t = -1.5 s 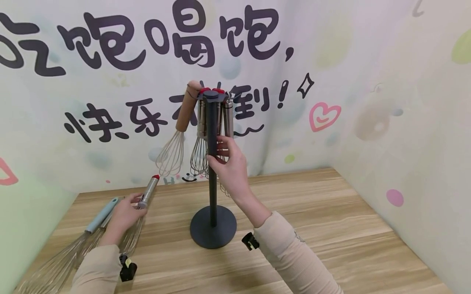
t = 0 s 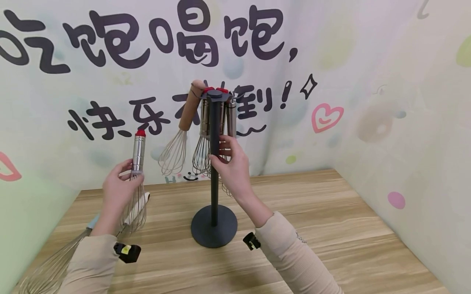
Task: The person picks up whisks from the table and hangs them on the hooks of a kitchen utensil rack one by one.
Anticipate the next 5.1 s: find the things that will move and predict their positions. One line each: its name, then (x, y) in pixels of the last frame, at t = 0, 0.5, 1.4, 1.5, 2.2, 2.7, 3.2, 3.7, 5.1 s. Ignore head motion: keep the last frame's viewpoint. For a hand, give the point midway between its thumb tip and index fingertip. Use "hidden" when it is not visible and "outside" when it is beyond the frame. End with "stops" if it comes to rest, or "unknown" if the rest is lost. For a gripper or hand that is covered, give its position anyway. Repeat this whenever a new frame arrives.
steel whisk with red cap: (137, 174) (136, 163) (138, 149) (139, 147) (153, 148) (162, 149) (170, 148) (174, 148) (166, 146)
left hand: (136, 165) (135, 153) (139, 140) (140, 138) (155, 139) (165, 141) (172, 139) (175, 139) (171, 140)

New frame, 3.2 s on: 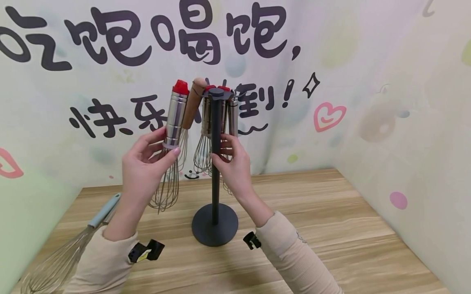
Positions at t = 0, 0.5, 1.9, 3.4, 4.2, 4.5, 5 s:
steel whisk with red cap: (171, 146) (175, 146) (167, 144) (189, 151) (194, 152) stops
left hand: (173, 137) (177, 137) (172, 138) (191, 149) (195, 157) (196, 160) (195, 164)

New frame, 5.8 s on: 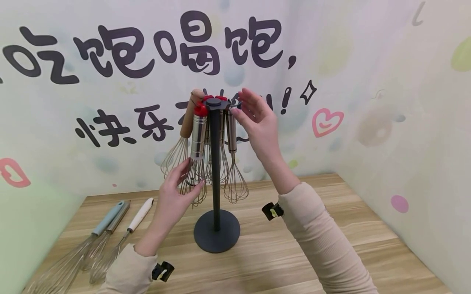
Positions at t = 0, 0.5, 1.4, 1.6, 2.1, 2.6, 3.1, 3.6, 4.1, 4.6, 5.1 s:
steel whisk with red cap: (197, 158) (197, 157) (200, 157) (201, 156) (189, 146) stops
black rotating utensil rack: (216, 174) (216, 174) (216, 173) (216, 173) (213, 173) (209, 172) (208, 170) stops
left hand: (195, 171) (195, 171) (196, 172) (195, 172) (189, 171) (160, 169) (140, 184) (132, 201) (133, 211) (132, 217) (132, 221)
right hand: (237, 100) (233, 98) (231, 98) (231, 99) (228, 100) (224, 101) (223, 100) (220, 101) (217, 102) stops

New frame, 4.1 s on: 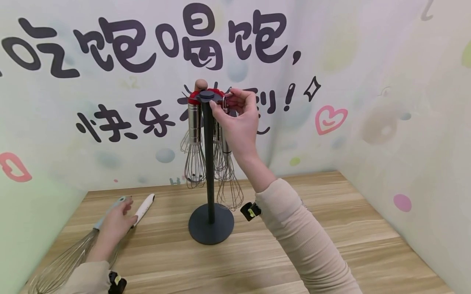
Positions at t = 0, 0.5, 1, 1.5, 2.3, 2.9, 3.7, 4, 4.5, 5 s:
white-handled whisk: (134, 224) (133, 223) (130, 224) (130, 225) (122, 214) (124, 194) (129, 177) (130, 173) (134, 171) (137, 168)
left hand: (134, 208) (134, 213) (134, 217) (134, 219) (129, 207) (130, 185) (135, 164) (136, 160) (140, 155) (143, 154)

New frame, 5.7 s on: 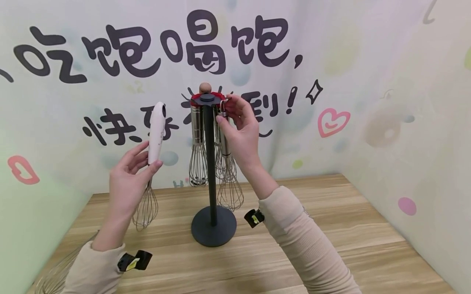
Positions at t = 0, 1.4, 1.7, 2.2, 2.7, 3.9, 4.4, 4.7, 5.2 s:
white-handled whisk: (152, 165) (163, 153) (163, 153) (158, 150) (163, 151) (184, 155) (185, 153) stops
left hand: (156, 151) (167, 139) (168, 139) (163, 138) (169, 141) (184, 154) (185, 159) (180, 157) (157, 161)

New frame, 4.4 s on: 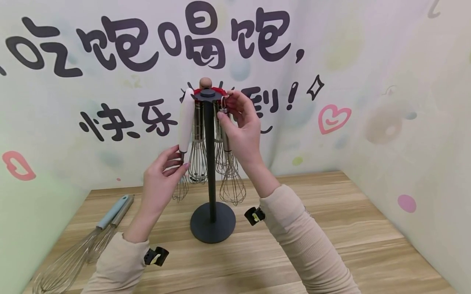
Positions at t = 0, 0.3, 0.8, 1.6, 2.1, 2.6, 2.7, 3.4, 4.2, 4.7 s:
left hand: (184, 156) (179, 154) (155, 158) (123, 178) (119, 195) (120, 206) (120, 207) (118, 215) (122, 220) (122, 222)

